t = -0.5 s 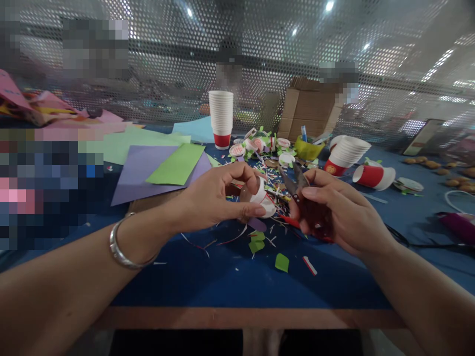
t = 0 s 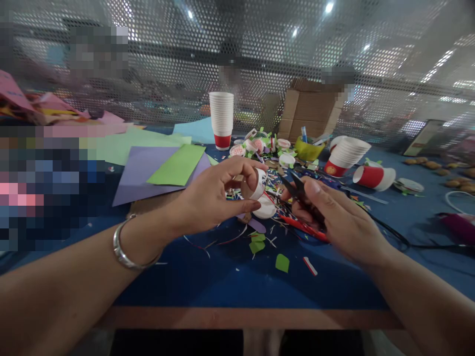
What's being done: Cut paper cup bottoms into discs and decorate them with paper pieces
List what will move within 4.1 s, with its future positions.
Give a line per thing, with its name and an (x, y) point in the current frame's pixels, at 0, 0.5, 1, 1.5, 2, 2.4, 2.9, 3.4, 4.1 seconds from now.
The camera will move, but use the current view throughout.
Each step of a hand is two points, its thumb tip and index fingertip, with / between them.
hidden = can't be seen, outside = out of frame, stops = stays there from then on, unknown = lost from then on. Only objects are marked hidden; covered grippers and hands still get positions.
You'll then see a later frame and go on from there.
white paper cup bottom: (255, 185) (257, 186) (259, 188) (260, 190) (261, 186) (258, 186) (254, 202) (263, 213) (266, 216)
small dark scissors: (301, 194) (286, 202) (285, 200) (285, 201) (284, 201) (284, 201) (293, 199) stops
left hand: (263, 207)/(250, 192) (260, 207)/(251, 197) (263, 208)/(254, 200) (263, 209)/(255, 202) (252, 201)/(258, 203) (253, 200)/(255, 200) (265, 188)/(259, 192) (273, 203)/(258, 203) (277, 206)/(268, 200)
right hand: (303, 181)/(291, 202) (282, 204)/(281, 212) (280, 205)/(284, 219) (281, 207)/(283, 221) (283, 209)/(285, 220) (283, 204)/(285, 218) (284, 208)/(289, 206) (285, 210)/(286, 208) (290, 210)/(289, 212)

